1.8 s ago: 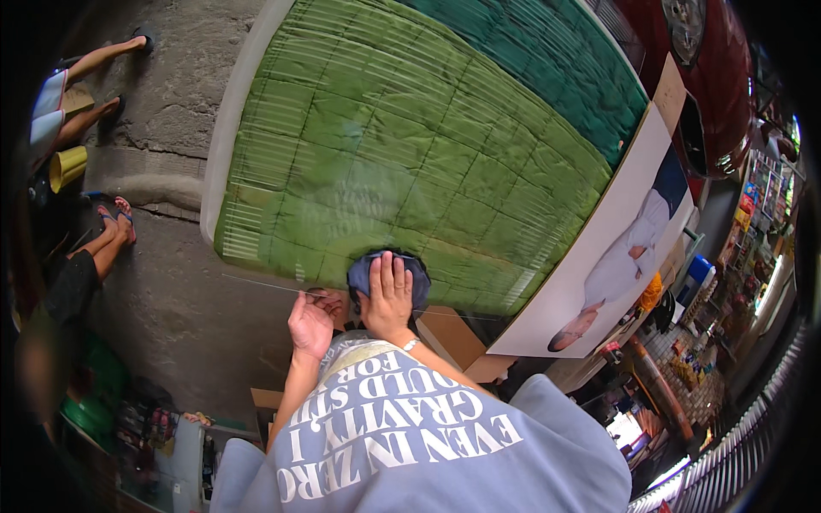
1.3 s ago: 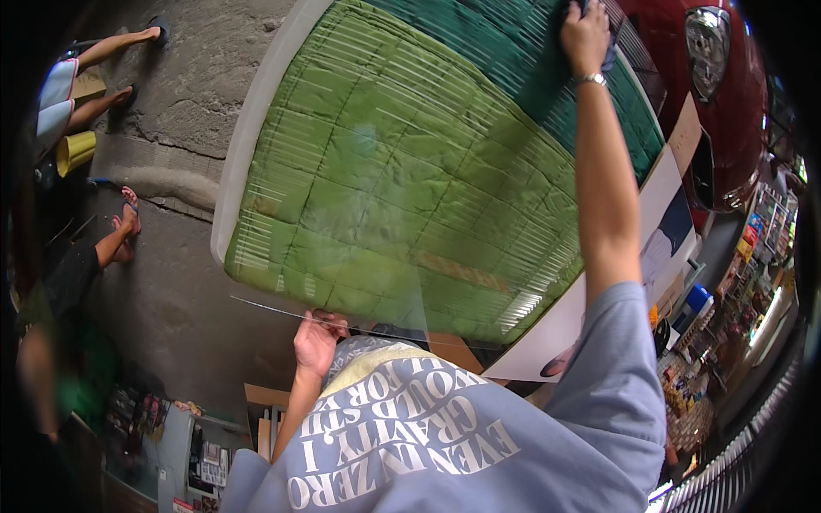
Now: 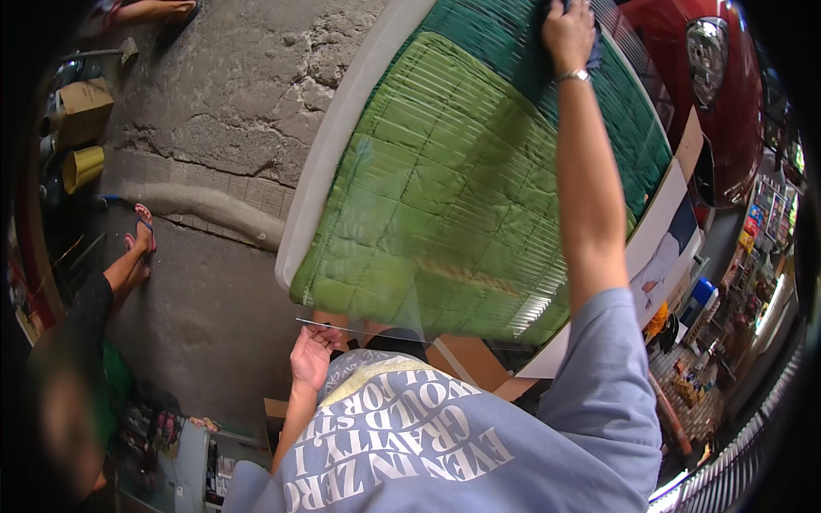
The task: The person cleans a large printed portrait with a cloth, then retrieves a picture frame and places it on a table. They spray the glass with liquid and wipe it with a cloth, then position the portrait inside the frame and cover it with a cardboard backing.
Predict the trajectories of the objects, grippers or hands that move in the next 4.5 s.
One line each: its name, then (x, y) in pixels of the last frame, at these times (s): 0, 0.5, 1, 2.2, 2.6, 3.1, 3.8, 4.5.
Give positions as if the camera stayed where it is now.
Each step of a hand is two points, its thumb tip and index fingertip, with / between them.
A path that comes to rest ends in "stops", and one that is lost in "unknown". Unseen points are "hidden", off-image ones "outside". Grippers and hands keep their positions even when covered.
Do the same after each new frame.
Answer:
dark blue-black cloth: (571, 33) (510, 34) (451, 159) (369, 234) (377, 328) (411, 302) (360, 288) (521, 329)
left hand: (301, 326)/(319, 326) (301, 322)/(325, 322) (297, 317)/(322, 319) (299, 306)/(329, 314) (284, 304)/(307, 312) (295, 314)/(315, 315) (249, 293)/(265, 293) (232, 273)/(242, 281)
right hand: (559, 3)/outside (505, 66)/(499, 28) (415, 163)/(447, 120) (360, 231)/(347, 194) (457, 331)/(425, 303) (394, 299)/(416, 265) (331, 290)/(367, 262) (528, 324)/(544, 332)

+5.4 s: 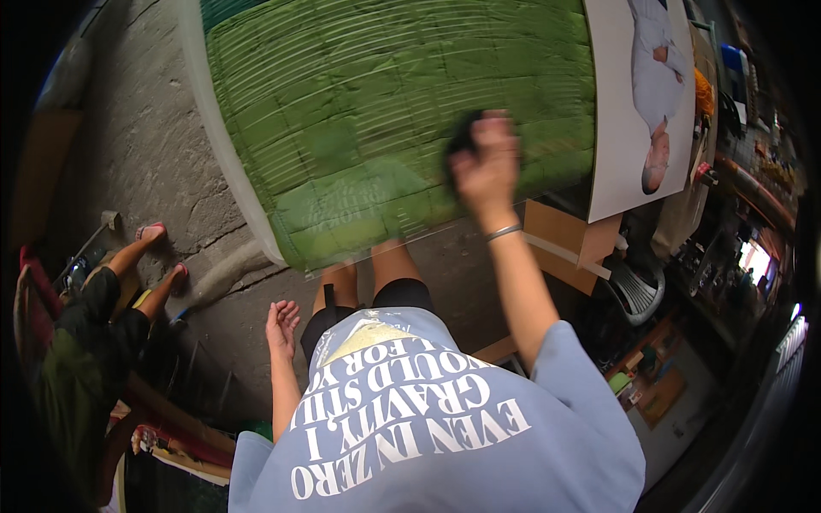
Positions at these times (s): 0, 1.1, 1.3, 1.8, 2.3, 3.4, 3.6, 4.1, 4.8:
dark blue-black cloth: (477, 149) (562, 62) (430, 36) (392, 17) outside outside outside outside outside
left hand: (272, 303)/(286, 302) (220, 177)/(236, 163) (217, 185)/(240, 170) (210, 201)/(233, 180) (216, 204)/(231, 187) (225, 207)/(239, 193) (221, 206)/(239, 192) (218, 221)/(229, 201) (218, 222)/(227, 202)
right hand: (458, 158)/(477, 131) (550, 40)/(574, 42) (418, 45)/(424, 24) (369, 40)/(374, 5) outside outside (214, 10)/(196, 2) outside unknown

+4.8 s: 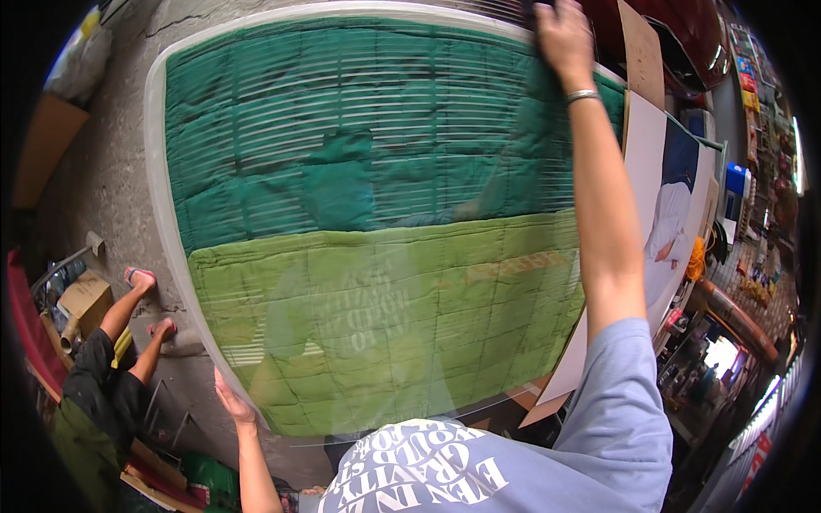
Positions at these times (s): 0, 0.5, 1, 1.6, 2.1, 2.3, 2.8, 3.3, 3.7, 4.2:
dark blue-black cloth: (549, 18) (550, 18) (498, 1) outside outside outside outside outside (268, 8) (223, 84)
left hand: (214, 383)/(219, 352) (215, 384)/(220, 353) (215, 386)/(220, 354) (241, 380)/(245, 357) (252, 359)/(249, 340) (247, 363)/(246, 344) (235, 371)/(243, 353) stops
right hand: (534, 1)/outside outside outside outside outside outside outside outside outside (218, 86)/(199, 55)

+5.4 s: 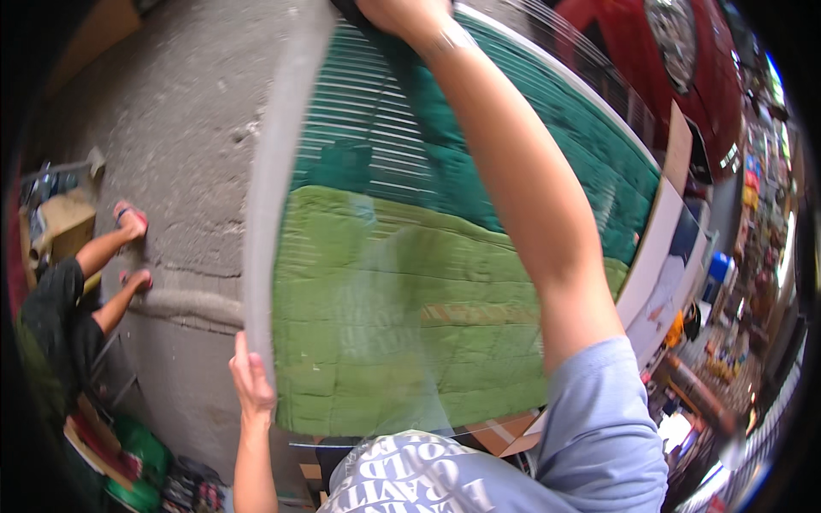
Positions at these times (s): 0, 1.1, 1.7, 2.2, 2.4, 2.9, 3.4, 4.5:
dark blue-black cloth: (366, 13) (614, 95) (485, 15) (387, 87) (599, 140) (391, 90) (620, 212) (518, 181)
left hand: (254, 353)/(256, 328) (220, 355)/(224, 325) (250, 354)/(245, 325) (248, 350)/(254, 326) (244, 350)/(252, 326) (246, 345)/(252, 326) (239, 342)/(252, 319) (226, 331)/(246, 305)
right hand: outside (608, 88)/(613, 80) outside (361, 91)/(383, 45) (593, 126)/(611, 112) (357, 91)/(380, 47) (623, 190)/(638, 183) (485, 184)/(506, 156)

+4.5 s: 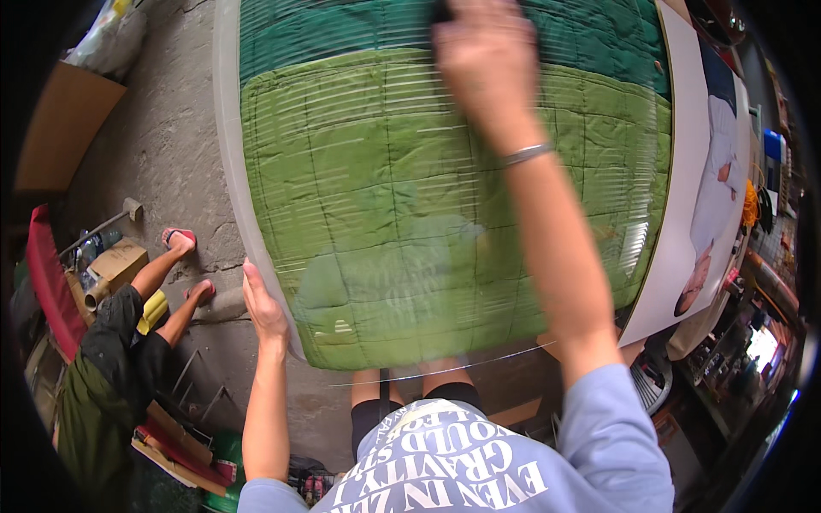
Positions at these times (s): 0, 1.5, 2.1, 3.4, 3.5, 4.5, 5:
dark blue-black cloth: (480, 21) (623, 113) (637, 158) (346, 353) (370, 354) (595, 243) (368, 391)
left hand: (242, 267)/(266, 245) (237, 262)/(267, 237) (236, 256)/(272, 239) (225, 242)/(265, 222) (227, 242)/(268, 221) (220, 237)/(267, 211) (218, 226)/(264, 207)
right hand: (447, 35)/(455, 3) (613, 89)/(628, 83) (625, 130)/(645, 122) (315, 289)/(292, 279) (340, 286)/(316, 273) (572, 215)/(599, 192) (325, 328)/(307, 313)

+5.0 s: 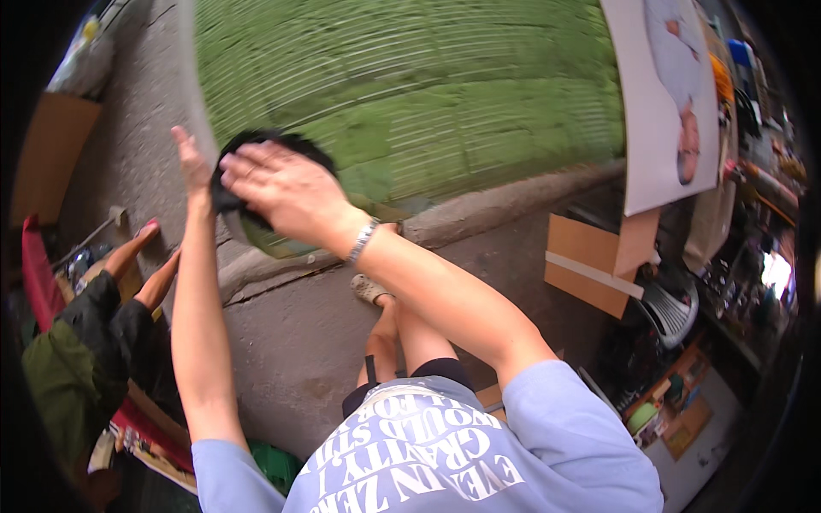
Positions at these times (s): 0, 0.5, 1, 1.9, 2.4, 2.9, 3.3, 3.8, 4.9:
dark blue-black cloth: (272, 177) (599, 129) (372, 187) (556, 185) (620, 223) (655, 248) (673, 262) (704, 234) (704, 234)
large printed portrait of a man: (670, 54) (670, 54) (670, 54) (670, 54) (670, 54) (670, 54) (670, 54) (670, 54) (688, 59)
left hand: (173, 129)/(217, 119) (175, 128)/(211, 120) (181, 121)/(224, 115) (189, 139)/(218, 133) (157, 142)/(181, 138) (480, 37)/(475, 65) (600, 198)/(590, 199) (593, 199)/(576, 193) (664, 89)/(686, 59)
right hand: (263, 191)/(241, 170) (590, 122)/(607, 102) (345, 221)/(317, 179) (567, 194)/(578, 170) (475, 342)/(464, 342) (505, 331)/(494, 329) (689, 269)/(690, 267) (691, 218)/(684, 212) (767, 237)/(755, 226)

